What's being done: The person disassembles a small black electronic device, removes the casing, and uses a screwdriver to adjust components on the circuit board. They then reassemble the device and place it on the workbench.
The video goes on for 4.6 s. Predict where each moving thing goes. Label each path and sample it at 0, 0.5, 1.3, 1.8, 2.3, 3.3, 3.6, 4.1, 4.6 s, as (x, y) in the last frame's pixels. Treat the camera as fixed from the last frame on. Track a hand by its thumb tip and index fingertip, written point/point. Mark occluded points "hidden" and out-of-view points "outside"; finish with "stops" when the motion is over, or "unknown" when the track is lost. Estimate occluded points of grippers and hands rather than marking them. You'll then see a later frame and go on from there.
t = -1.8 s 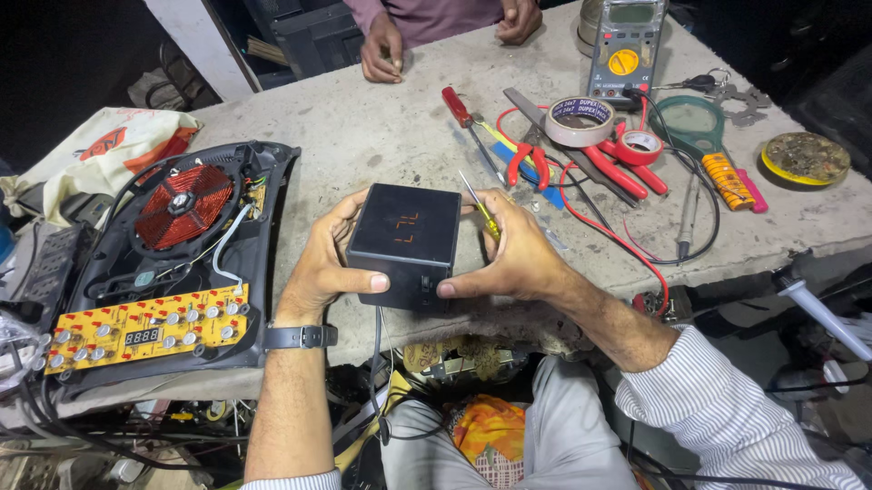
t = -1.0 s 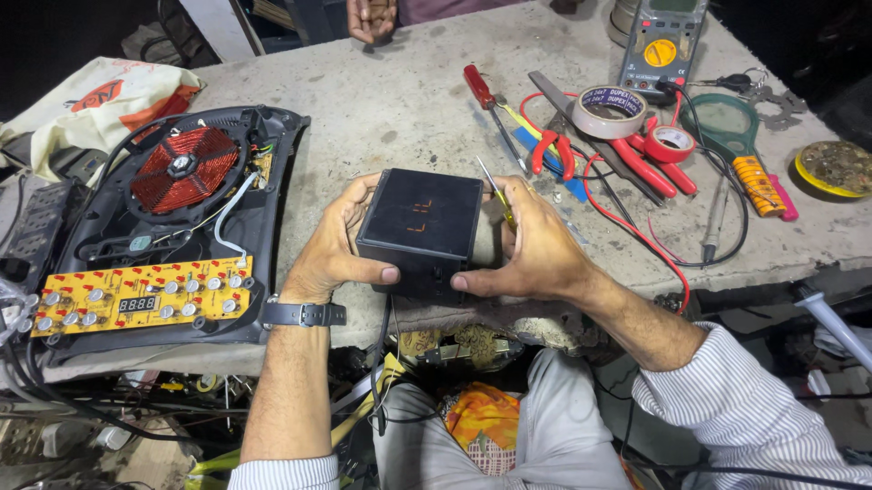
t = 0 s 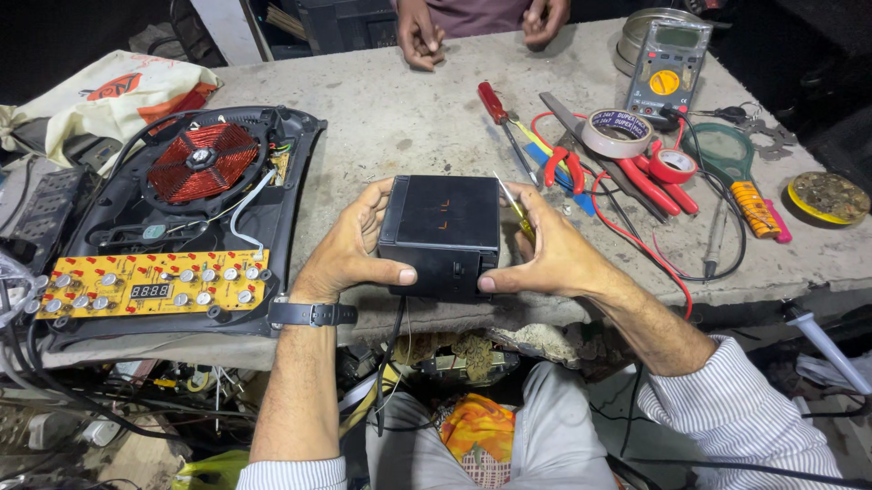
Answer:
black digital clock body with circuit board: (439, 237) (441, 230) (438, 237) (416, 230) (390, 212) (406, 189) (405, 186) (382, 175) (414, 216)
black cover with tinted display window: (450, 214) (449, 217) (451, 229) (424, 199) (444, 197) (461, 186) (464, 185) (486, 140) (477, 62)
yellow-handled screwdriver: (519, 215) (525, 192) (527, 199) (509, 197) (500, 177) hidden hidden hidden (517, 192)
left hand: (410, 278)/(412, 181) (440, 278)/(398, 158) (445, 302)/(408, 171) (408, 251)/(369, 171) (356, 171)/(370, 168) (375, 147)/(394, 169) (370, 148)/(388, 172) (341, 142)/(369, 149) (351, 202)/(395, 132)
right hand: (482, 285)/(495, 182) (487, 278)/(492, 173) (498, 287)/(505, 172) (486, 274)/(497, 134) (501, 188)/(507, 162) (447, 241)/(461, 141) (451, 242)/(469, 135) (491, 197)/(520, 91) (451, 125)/(490, 3)

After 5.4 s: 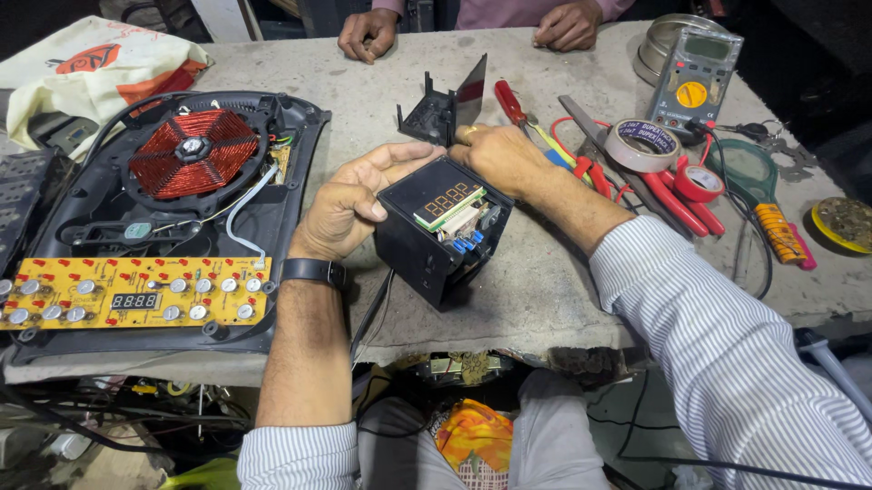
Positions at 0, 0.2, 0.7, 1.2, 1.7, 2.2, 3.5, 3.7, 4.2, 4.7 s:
black digital clock body with circuit board: (443, 229) (444, 231) (452, 231) (448, 213) (454, 199) (462, 197) (455, 179) (465, 180) (468, 179) (466, 190)
left hand: (368, 214)/(428, 149) (378, 222)/(424, 157) (449, 302)/(342, 212) (365, 266)/(359, 185) (370, 219)/(391, 184) (381, 218)/(389, 193) (536, 238)/(509, 161) (498, 259)/(474, 182) (506, 264)/(474, 158) (454, 244)/(423, 158)
right hand: (449, 165)/(439, 152) (497, 143)/(475, 124) (508, 184)/(471, 147) (526, 206)/(456, 151) (504, 177)/(475, 139) (478, 225)/(485, 136) (483, 218)/(486, 134) (477, 221)/(487, 133) (468, 225)/(486, 132) (464, 225)/(489, 136)

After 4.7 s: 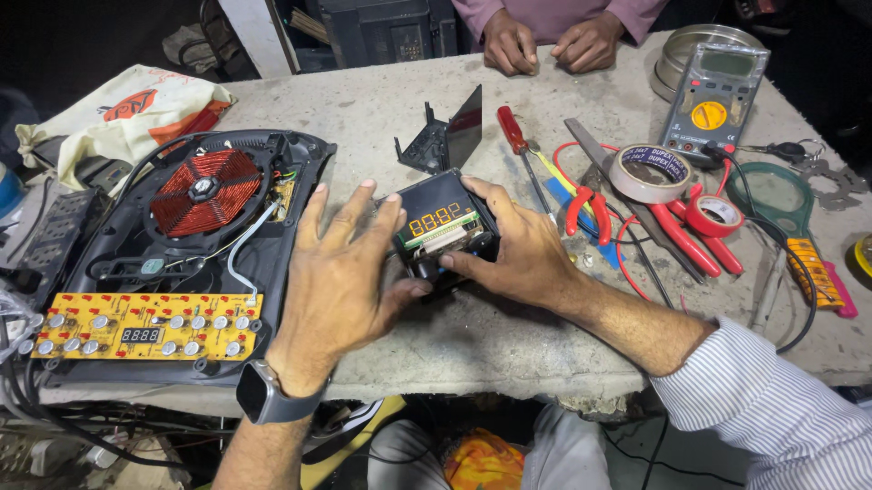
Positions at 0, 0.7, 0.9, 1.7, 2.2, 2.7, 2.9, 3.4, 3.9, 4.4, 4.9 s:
black digital clock body with circuit board: (444, 231) (443, 237) (442, 236) (444, 236) (446, 235) (441, 242) (444, 244) (451, 245) (454, 244) (442, 244) (437, 247)
left hand: (428, 289)/(395, 203) (431, 197)/(439, 187) (423, 181)/(436, 184) (417, 179)/(427, 178) (416, 183)/(430, 182) (416, 189)/(423, 185) (426, 196)/(426, 191) (427, 201)/(427, 200) (425, 196)/(425, 195) (369, 164)/(431, 190) (377, 171)/(439, 192)
right hand: (447, 264)/(470, 175) (443, 263)/(466, 180) (449, 264)/(468, 178) (451, 261)/(468, 176) (457, 265)/(464, 176) (477, 284)/(462, 178) (487, 273)/(468, 180) (502, 263)/(483, 212) (495, 275)/(481, 240) (480, 265)/(470, 231) (480, 256)/(472, 193)

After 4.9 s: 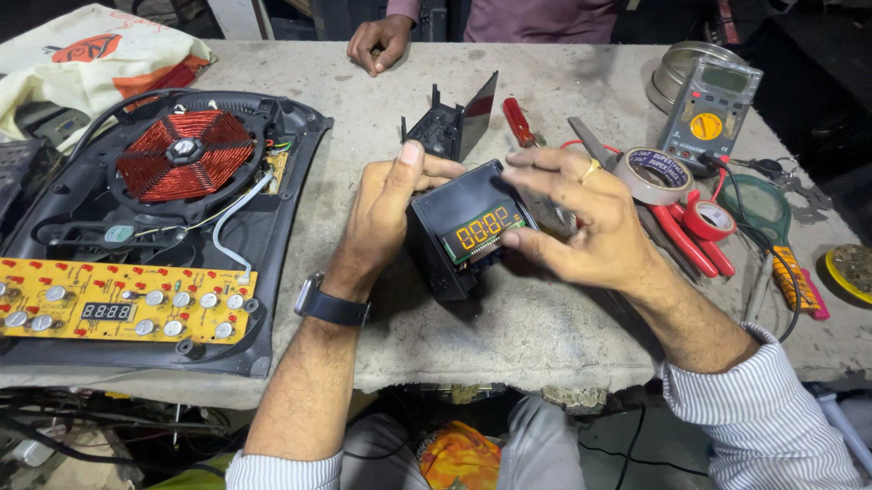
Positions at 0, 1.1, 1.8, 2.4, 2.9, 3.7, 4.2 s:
black digital clock body with circuit board: (466, 230) (459, 231) (454, 225) (457, 221) (479, 250) (463, 230) (467, 230)
left hand: (407, 143)/(461, 175) (420, 143)/(459, 174) (408, 139)/(447, 171) (410, 141)/(444, 168) (448, 204)/(463, 190) (420, 176)/(448, 171) (430, 171)/(452, 171)
right hand: (506, 243)/(508, 176) (501, 263)/(503, 222) (504, 291)/(496, 250) (504, 308)/(490, 261) (546, 334)/(526, 270) (535, 294)/(501, 161) (517, 300)/(500, 211)

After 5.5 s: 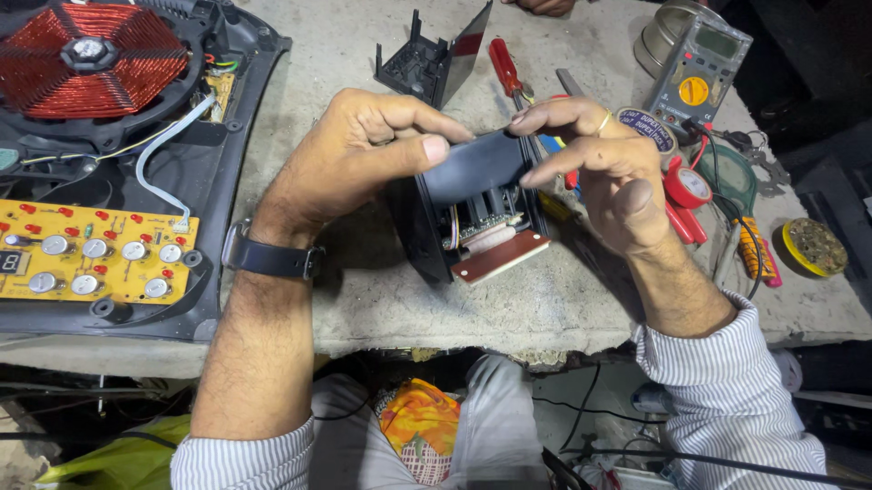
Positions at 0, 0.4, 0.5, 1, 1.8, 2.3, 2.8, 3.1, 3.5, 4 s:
black digital clock body with circuit board: (470, 207) (453, 181) (451, 180) (432, 176) (442, 158) stops
left hand: (440, 151)/(466, 143) (409, 110)/(433, 116) (406, 107)/(429, 113) (382, 75)/(408, 80) (384, 107)/(416, 68) (428, 111)/(425, 88) (432, 99)/(420, 93) (423, 88)/(419, 87) (420, 86)/(420, 88) (410, 81)/(418, 83)
right hand: (638, 194)/(532, 177) (540, 221)/(492, 115) (514, 246)/(491, 113) (473, 243)/(482, 95) (487, 200)/(484, 89) (461, 204)/(476, 102) (449, 184)/(479, 103) (446, 185)/(479, 100) (447, 190)/(471, 96) (449, 187)/(466, 111)

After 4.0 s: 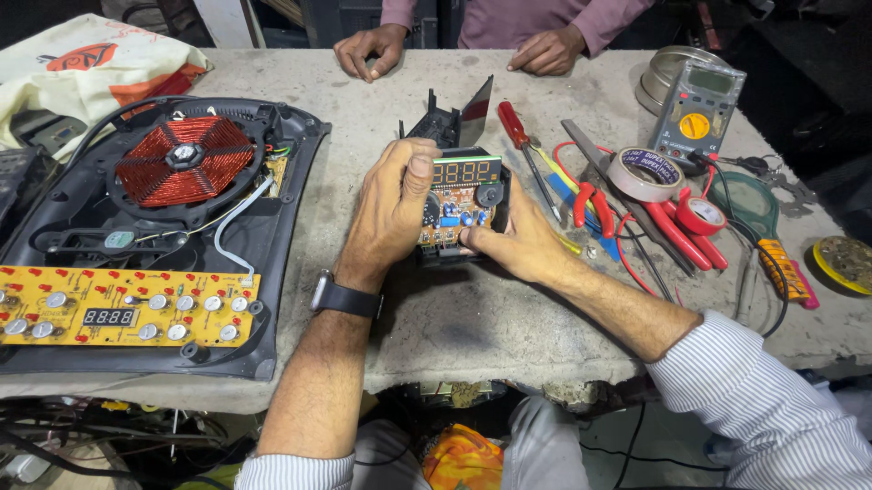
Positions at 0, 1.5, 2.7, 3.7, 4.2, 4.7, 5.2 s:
left hand: (422, 153)/(432, 151) (428, 152)/(429, 157) (433, 156)/(430, 158) (481, 190)/(477, 156) (486, 191)/(486, 160) (490, 194)/(488, 168) (488, 194)/(481, 158)
right hand: (466, 234)/(477, 167) (451, 236)/(471, 166) (446, 239)/(480, 166) (472, 240)/(487, 151) (475, 236)/(489, 156) (478, 241)/(489, 165) (471, 239)/(484, 162)

